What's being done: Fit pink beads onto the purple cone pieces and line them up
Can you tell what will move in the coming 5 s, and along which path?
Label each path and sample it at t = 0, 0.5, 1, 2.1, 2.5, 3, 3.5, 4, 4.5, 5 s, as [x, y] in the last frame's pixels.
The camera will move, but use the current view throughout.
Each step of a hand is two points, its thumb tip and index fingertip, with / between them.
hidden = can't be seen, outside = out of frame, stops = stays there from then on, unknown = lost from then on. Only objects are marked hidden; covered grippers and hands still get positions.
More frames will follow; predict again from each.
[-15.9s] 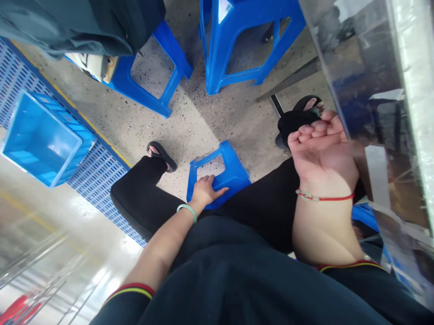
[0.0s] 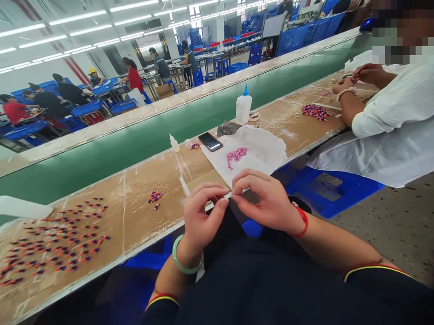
left hand: [227, 197]/[230, 194] [223, 174]/[221, 186] [200, 157]/[202, 171] [207, 163]/[211, 174] [210, 164]/[211, 174] [208, 168]/[211, 167] [209, 174]/[213, 173] [203, 173]/[204, 174] [197, 175]/[196, 180] [164, 187]/[168, 188]
right hand: [234, 193]/[237, 201] [223, 178]/[225, 185] [205, 162]/[204, 163] [212, 170]/[209, 171] [212, 168]/[209, 168] [215, 166]/[216, 170] [213, 171]/[215, 173] [208, 171]/[210, 174] [202, 173]/[202, 176] [203, 173]/[204, 177]

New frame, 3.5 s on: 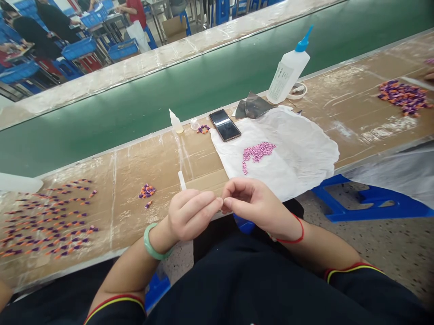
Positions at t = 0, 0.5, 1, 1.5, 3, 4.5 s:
purple and orange cone piece: [149, 205] [149, 205] [149, 205] hidden hidden [202, 209]
left hand: [214, 205]/[222, 204] [206, 203]/[207, 204] [197, 198]/[194, 206] [152, 197]/[158, 196] [149, 206]/[151, 206] [203, 213]/[199, 214]
right hand: [222, 204]/[225, 207] [215, 199]/[216, 207] [205, 197]/[204, 204] [207, 189]/[207, 197] [215, 192]/[216, 198] [207, 208]/[213, 215]

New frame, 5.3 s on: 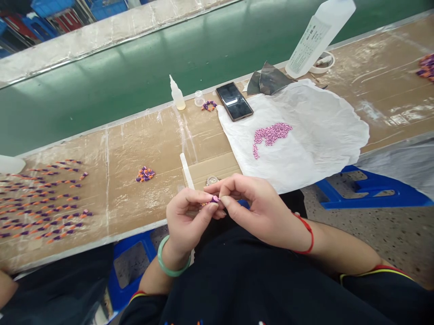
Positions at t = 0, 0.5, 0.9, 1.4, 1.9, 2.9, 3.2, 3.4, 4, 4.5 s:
purple and orange cone piece: [214, 199] [214, 199] [200, 191] [178, 186] stops
purple and orange cone piece: hidden hidden hidden hidden hidden [211, 205] [241, 193] [248, 185] hidden hidden
small pink bead: [219, 200] [217, 200] [203, 192] [181, 188] stops
left hand: [218, 204]/[212, 203] [216, 203]/[212, 204] [201, 193]/[200, 194] [146, 181]/[149, 183] [150, 184]/[150, 183] [208, 197]/[207, 210] [241, 189]/[240, 200] [248, 184]/[247, 193] [240, 189]/[243, 200] [243, 204]/[239, 209]
right hand: [220, 197]/[230, 209] [219, 198]/[225, 210] [247, 179]/[240, 172] [269, 165]/[266, 167] [285, 156]/[279, 157] [261, 156]/[261, 160] [261, 164]/[261, 170] [257, 177]/[257, 187] [249, 187]/[253, 193] [241, 195]/[248, 205]

